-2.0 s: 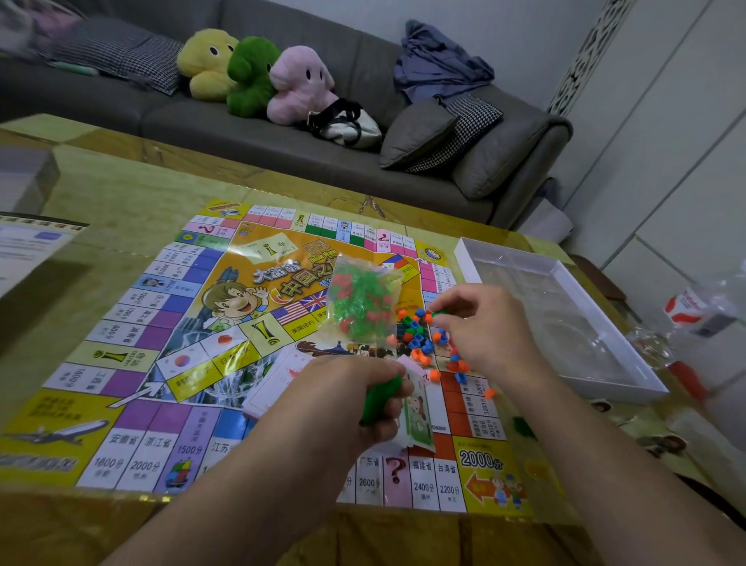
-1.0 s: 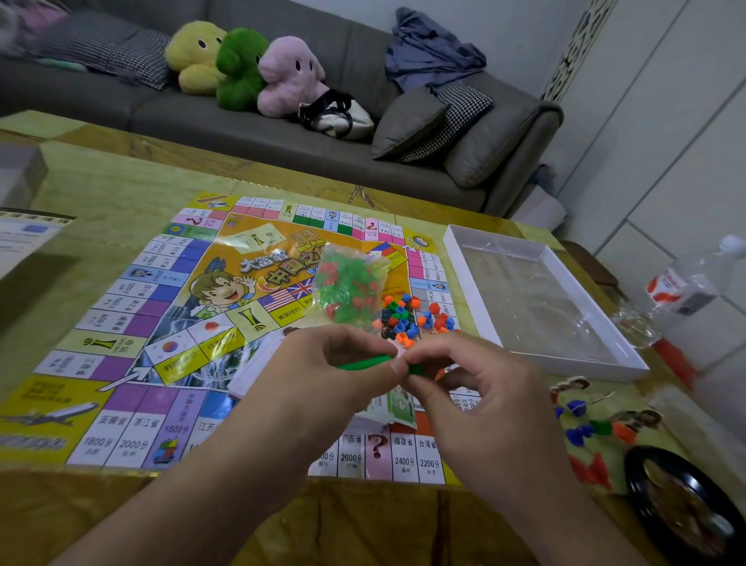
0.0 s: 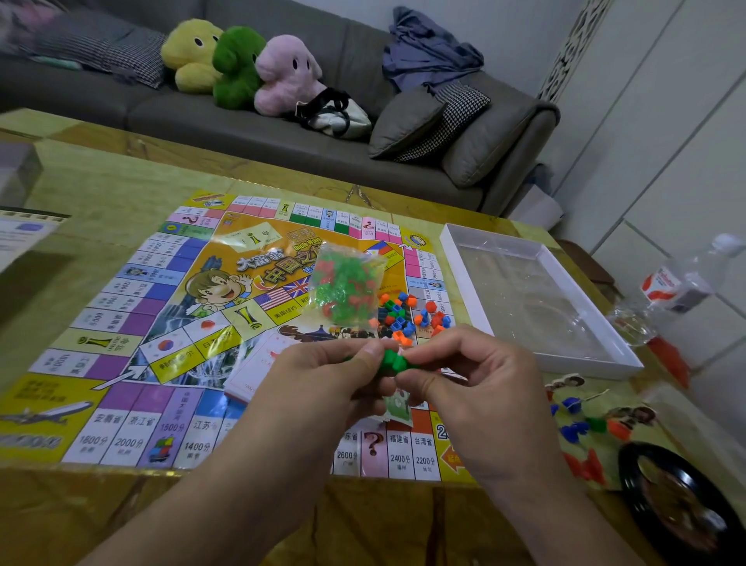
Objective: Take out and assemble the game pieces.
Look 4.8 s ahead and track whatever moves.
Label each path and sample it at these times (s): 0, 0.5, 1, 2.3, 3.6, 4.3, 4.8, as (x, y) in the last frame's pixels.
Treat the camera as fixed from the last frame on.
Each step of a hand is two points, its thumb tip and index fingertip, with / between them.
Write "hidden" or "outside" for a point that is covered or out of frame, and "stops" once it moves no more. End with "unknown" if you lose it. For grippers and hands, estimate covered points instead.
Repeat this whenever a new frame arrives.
left hand: (379, 348)/(403, 355) (382, 353)/(397, 358) (378, 350)/(402, 363) (381, 367)/(396, 367) (347, 337)/(352, 338) stops
right hand: (398, 378)/(408, 362) (400, 378)/(406, 362) (393, 382)/(396, 369) (400, 382)/(394, 353) (400, 309)/(384, 308) (410, 305)/(396, 295) (417, 314)/(397, 314)

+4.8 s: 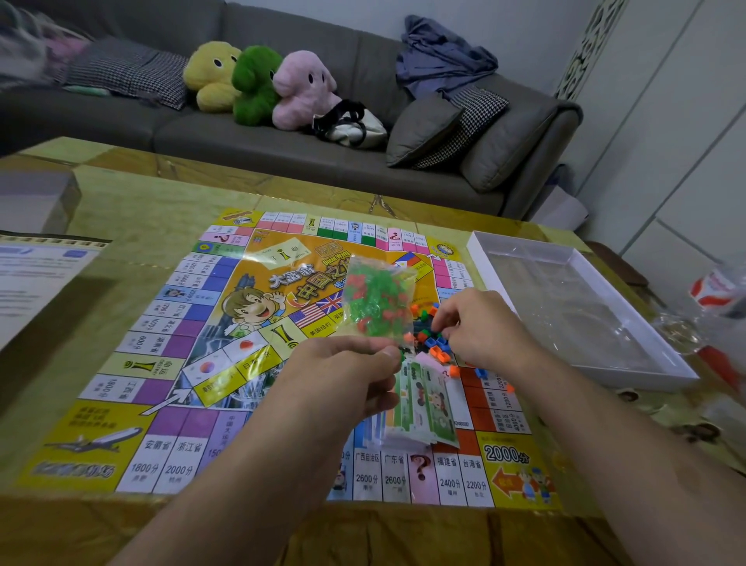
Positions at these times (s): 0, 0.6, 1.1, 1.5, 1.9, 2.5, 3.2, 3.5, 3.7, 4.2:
stack of green plastic pegs: hidden hidden hidden hidden hidden (410, 391) (420, 393) (426, 396) (436, 397) (433, 398)
small green plastic peg: hidden hidden hidden (421, 334) (442, 366) (464, 395) (480, 393) (465, 402) stops
left hand: (395, 360)/(400, 360) (394, 353)/(397, 357) (398, 361)/(401, 361) (406, 364)/(416, 360) (415, 367)/(416, 364) (433, 392)/(443, 387) (444, 407)/(448, 388) (445, 409)/(454, 396) (442, 403)/(450, 392) (452, 406)/(462, 391)
right hand: (453, 327)/(432, 328) (435, 329)/(417, 329) (428, 331)/(417, 331) (435, 332)/(420, 328) (445, 376)/(439, 362) (453, 401)/(449, 389) (459, 408)/(485, 394) (452, 414)/(462, 394) (452, 418)/(454, 385) (465, 404)/(471, 390)

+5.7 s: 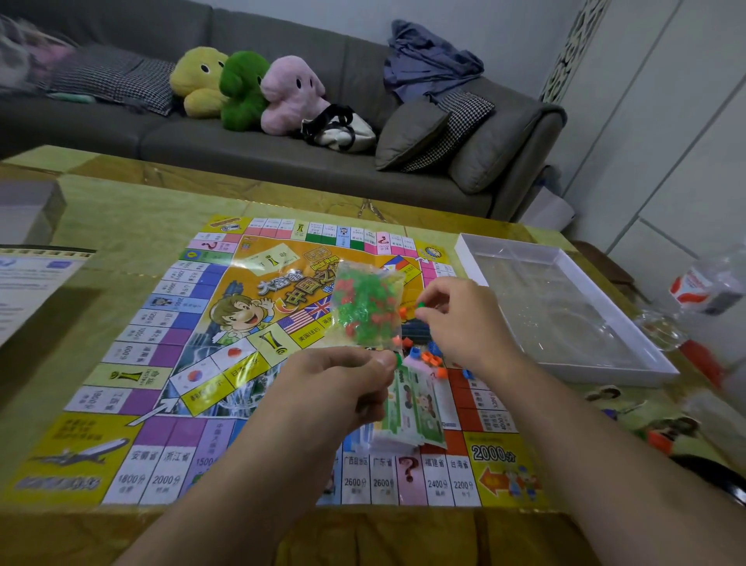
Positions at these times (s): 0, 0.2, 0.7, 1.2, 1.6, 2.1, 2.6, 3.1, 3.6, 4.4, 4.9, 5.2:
stack of green plastic pegs: hidden hidden hidden (402, 428) (447, 417) (596, 526) (585, 504) (586, 529) stops
small green plastic peg: (421, 306) (432, 369) (459, 400) (446, 403) hidden hidden hidden hidden hidden hidden hidden hidden
small blue plastic peg: hidden hidden hidden hidden hidden hidden hidden hidden hidden hidden (436, 341) (436, 358)
left hand: (392, 360)/(399, 379) (407, 365)/(415, 384) (446, 397)/(455, 419) (449, 424)/(457, 430) (456, 407)/(484, 419) (537, 507)/(555, 512) (527, 514)/(548, 521) (486, 463)/(506, 470) (408, 376)/(427, 378) (402, 351)/(412, 361) (390, 333)/(391, 343) (408, 350)/(408, 356)
right hand: (422, 313)/(419, 310) (431, 381)/(430, 367) (454, 408)/(450, 388) (441, 409)/(438, 399) (473, 412)/(469, 374) (589, 504)/(608, 486) (586, 507)/(618, 514) (594, 455)/(604, 478) (462, 365)/(462, 362) (465, 334)/(444, 325) (441, 346)/(428, 334) (437, 372)/(430, 350)

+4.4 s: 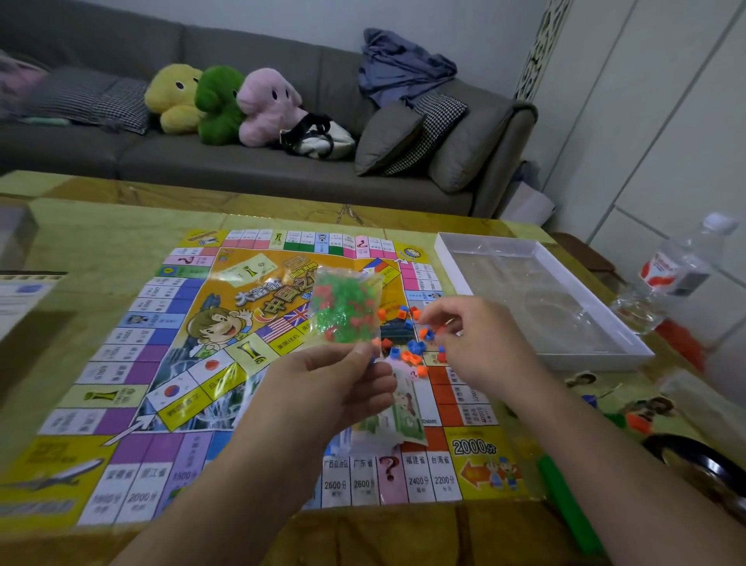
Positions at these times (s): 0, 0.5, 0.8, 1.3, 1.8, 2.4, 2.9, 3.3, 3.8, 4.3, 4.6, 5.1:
small blue plastic peg: hidden (414, 339) (405, 355) (404, 381) (402, 370) (403, 372) (418, 368) (403, 383) (428, 392) (430, 372) (407, 374) (410, 378)
left hand: (371, 351)/(382, 360) (357, 334)/(361, 343) (375, 349)/(376, 355) (397, 379)/(401, 375) (393, 371)/(398, 374) (397, 376)/(404, 377) (390, 365)/(399, 371) (397, 371)/(407, 381) (398, 390)/(399, 390) (391, 391)/(385, 377) (398, 386)/(406, 382) (402, 392)/(411, 387)
right hand: (440, 331)/(418, 323) (419, 344)/(406, 334) (408, 369)/(398, 348) (405, 384)/(386, 354) (411, 375)/(398, 359) (414, 377)/(403, 357) (419, 377)/(414, 362) (399, 391)/(396, 376) (395, 400)/(390, 369) (426, 379)/(411, 357) (418, 373)/(412, 363) (427, 382)/(408, 372)

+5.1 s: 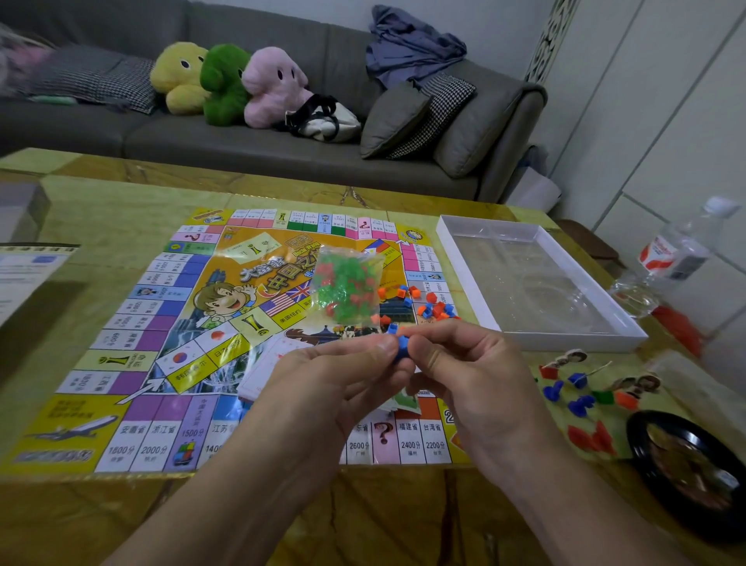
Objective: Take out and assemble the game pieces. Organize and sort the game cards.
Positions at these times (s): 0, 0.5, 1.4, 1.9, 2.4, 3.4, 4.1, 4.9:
stack of blue plastic pegs: (400, 348) (379, 351) (378, 340) (385, 340) (399, 337) (389, 337) (394, 352) (362, 356)
small blue plastic peg: hidden hidden (426, 313) (404, 331) (405, 329) (391, 330) hidden hidden
left hand: (395, 356)/(404, 353) (372, 355)/(373, 354) (371, 351)/(376, 337) (386, 349)/(392, 336) (393, 348)/(405, 335) (386, 342)/(391, 328) (396, 343)/(406, 352) (367, 337)/(372, 333)
right hand: (419, 347)/(401, 339) (442, 328)/(426, 305) (425, 315)/(430, 304) (411, 341)/(413, 329) (416, 341)/(414, 325) (400, 345)/(403, 329) (393, 366)/(383, 335) (446, 313)/(446, 301)

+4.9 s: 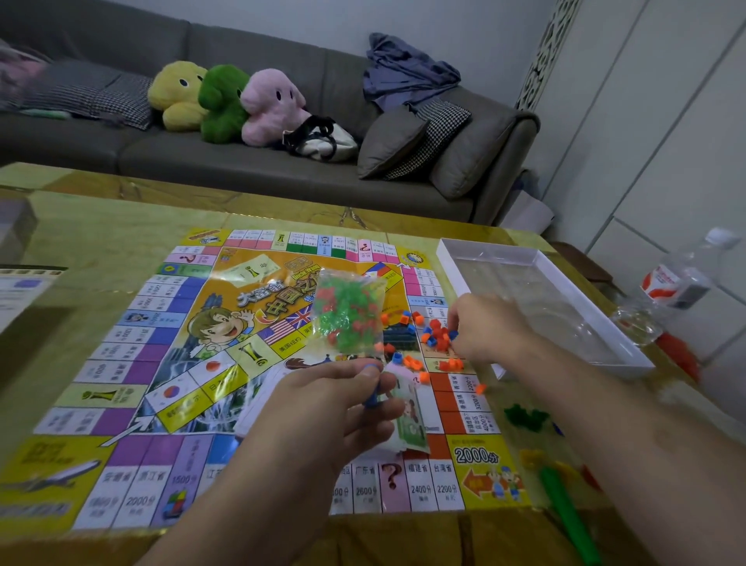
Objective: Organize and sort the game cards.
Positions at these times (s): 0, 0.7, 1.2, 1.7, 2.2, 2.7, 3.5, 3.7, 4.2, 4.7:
stack of blue plastic pegs: (372, 394) (374, 392) (385, 388) (388, 399) (407, 419) (399, 421) (407, 419) (411, 424) (408, 403) (417, 411)
small blue plastic peg: (452, 334) (410, 398) (421, 390) (420, 400) (421, 422) (421, 408) (426, 388) (431, 386) (431, 386) (430, 404)
left hand: (378, 374)/(382, 370) (402, 379)/(412, 392) (416, 388)/(423, 387) (404, 399)/(418, 396) (402, 411)/(420, 399) (415, 415)/(414, 409) (424, 401)/(431, 405) (424, 395)/(437, 407) (397, 400)/(419, 388) (414, 402)/(425, 406)
right hand: (451, 341)/(450, 328) (405, 403)/(398, 392) (415, 400)/(420, 388) (415, 409)/(407, 391) (409, 422)/(404, 402) (419, 420)/(412, 397) (433, 397)/(420, 360) (447, 389)/(424, 356) (432, 397)/(427, 372) (427, 419)/(433, 381)

